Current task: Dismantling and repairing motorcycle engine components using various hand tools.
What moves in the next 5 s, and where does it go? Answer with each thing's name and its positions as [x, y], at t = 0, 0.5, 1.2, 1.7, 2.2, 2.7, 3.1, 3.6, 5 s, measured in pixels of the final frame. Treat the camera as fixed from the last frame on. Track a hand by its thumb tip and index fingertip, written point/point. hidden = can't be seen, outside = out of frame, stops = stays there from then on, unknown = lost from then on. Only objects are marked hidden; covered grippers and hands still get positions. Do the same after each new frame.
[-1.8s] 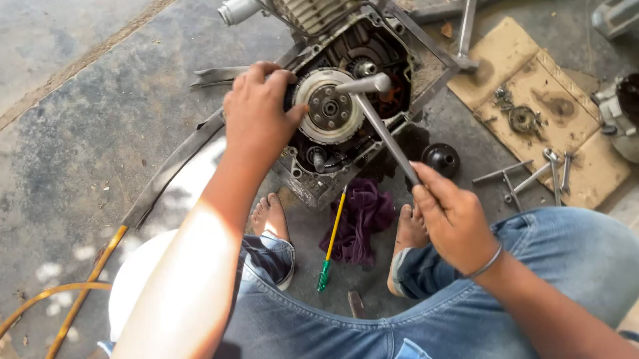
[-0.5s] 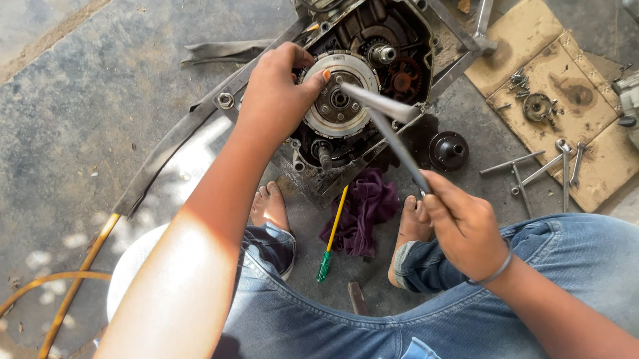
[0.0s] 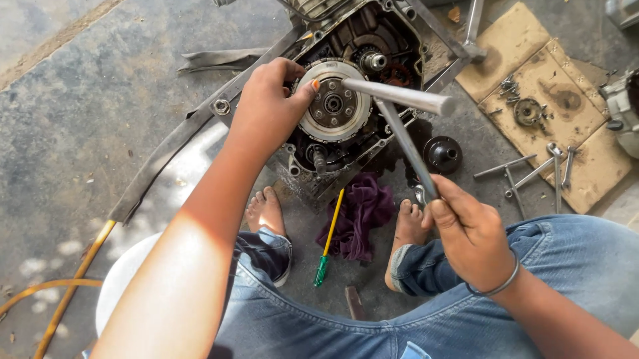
steel T-handle socket wrench: [393, 122] [387, 137] [426, 95] [385, 111] [399, 109] [427, 94] [429, 96] [431, 94] hidden
left hand: [315, 88]/[297, 73] [320, 93]/[303, 77] [331, 105]/[295, 72] [325, 116]/[315, 75] [323, 115]/[307, 65] [320, 117]/[318, 96] [317, 112]/[319, 98] [323, 111]/[328, 101] [311, 107]/[306, 85]
right hand: [429, 204]/[423, 178] [426, 205]/[422, 180] [442, 183]/[435, 160] [423, 183]/[421, 166] [431, 189]/[425, 168] [443, 196]/[432, 169] stops

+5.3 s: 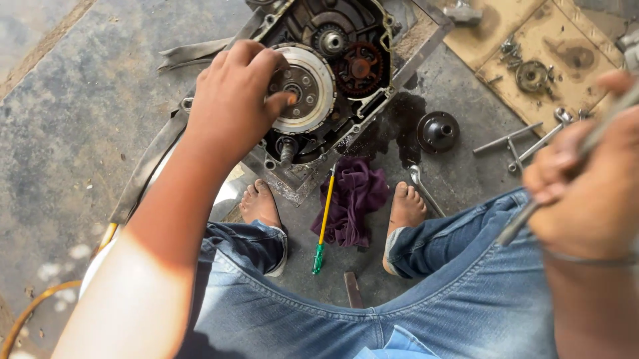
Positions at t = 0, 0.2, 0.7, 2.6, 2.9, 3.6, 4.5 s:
steel T-handle socket wrench: [589, 142] [339, 128] [286, 169] [544, 202] [604, 164] stops
round dark metal rotor: [437, 132] [437, 132] [437, 132] [437, 132] [446, 155] [449, 171] [505, 70]
left hand: [286, 104]/[275, 63] [255, 53]/[243, 37] [223, 34]/[199, 19] unknown
right hand: outside/[597, 103] [417, 191]/[408, 168] [384, 191]/[381, 167] [485, 249]/[494, 244] [425, 172]/[443, 159] [446, 188]/[453, 184] [536, 88]/[499, 59]

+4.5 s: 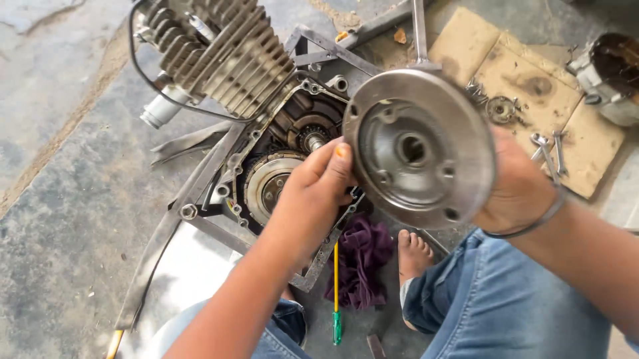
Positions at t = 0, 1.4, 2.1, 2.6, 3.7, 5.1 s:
round dark metal rotor: [417, 150] [344, 145] [340, 140] [340, 138] [330, 137] [330, 137]
left hand: [346, 150]/[363, 147] [313, 144]/[302, 143] [308, 123]/[272, 92] [304, 110]/[289, 109] [210, 182]/[176, 164] [314, 214]/[287, 186]
right hand: [455, 152]/[425, 124] [388, 126]/[374, 123] [381, 131]/[379, 132] [382, 146]/[372, 148] [261, 241]/[266, 180] [451, 204]/[444, 176]

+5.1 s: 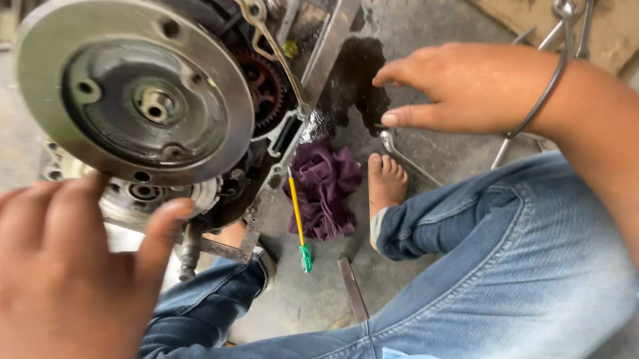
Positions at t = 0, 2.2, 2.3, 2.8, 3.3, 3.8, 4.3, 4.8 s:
left hand: [173, 204]/[95, 183] [31, 144]/outside [111, 125]/[33, 74] outside outside outside outside outside
right hand: [388, 126]/[381, 79] outside outside outside [30, 153]/outside [39, 175]/outside [116, 67]/[154, 51] [104, 69]/[122, 30]

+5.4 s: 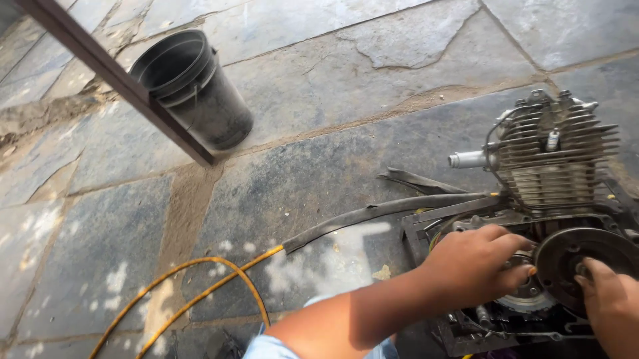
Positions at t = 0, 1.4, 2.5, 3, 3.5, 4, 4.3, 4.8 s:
small metal lock nut: [583, 270] [596, 264] [606, 296] [608, 293] [611, 289] [614, 287] [620, 287] [617, 274]
left hand: [530, 274]/[526, 244] [522, 274]/[503, 251] [521, 231]/[518, 214] [495, 223]/[490, 207] [482, 223]/[472, 204] [477, 223]/[468, 204] [475, 218]/[466, 200] [469, 215]/[460, 197]
right hand: [579, 275]/[587, 261] [595, 283]/[615, 260] [590, 303]/[612, 296] [585, 284]/[616, 300] [594, 293]/[631, 306] [594, 289]/[621, 304] [607, 289]/[613, 285] [601, 282]/[622, 289]

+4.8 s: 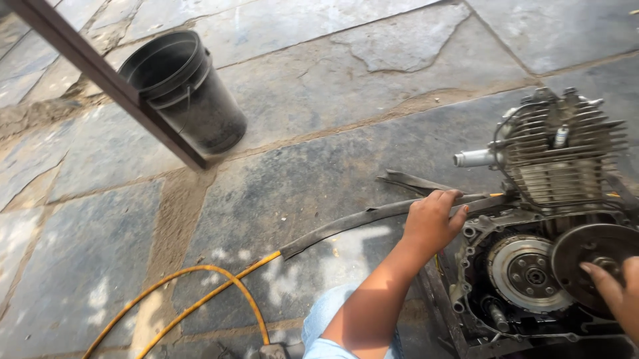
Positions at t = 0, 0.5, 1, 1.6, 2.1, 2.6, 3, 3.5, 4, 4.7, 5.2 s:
small metal lock nut: [604, 267] [598, 272] [584, 266] [596, 275] [589, 268] [582, 262] [588, 263] [582, 258] [580, 255] [591, 271] [595, 263]
left hand: [467, 211]/[459, 194] [458, 206]/[449, 193] [458, 211]/[451, 197] [445, 203]/[437, 195] [446, 204]/[439, 195] [444, 204]/[438, 195] [458, 209]/[451, 198] [457, 215]/[455, 205] [439, 202]/[432, 189] stops
right hand: [589, 275]/[608, 281] [590, 280]/[608, 259] [581, 268]/[603, 248] [588, 286]/[608, 284] [577, 261]/[614, 288] [574, 272]/[606, 274] [586, 272]/[600, 267] [573, 269]/[605, 267] [569, 262]/[605, 277] [593, 282]/[596, 260] [578, 271]/[616, 285]

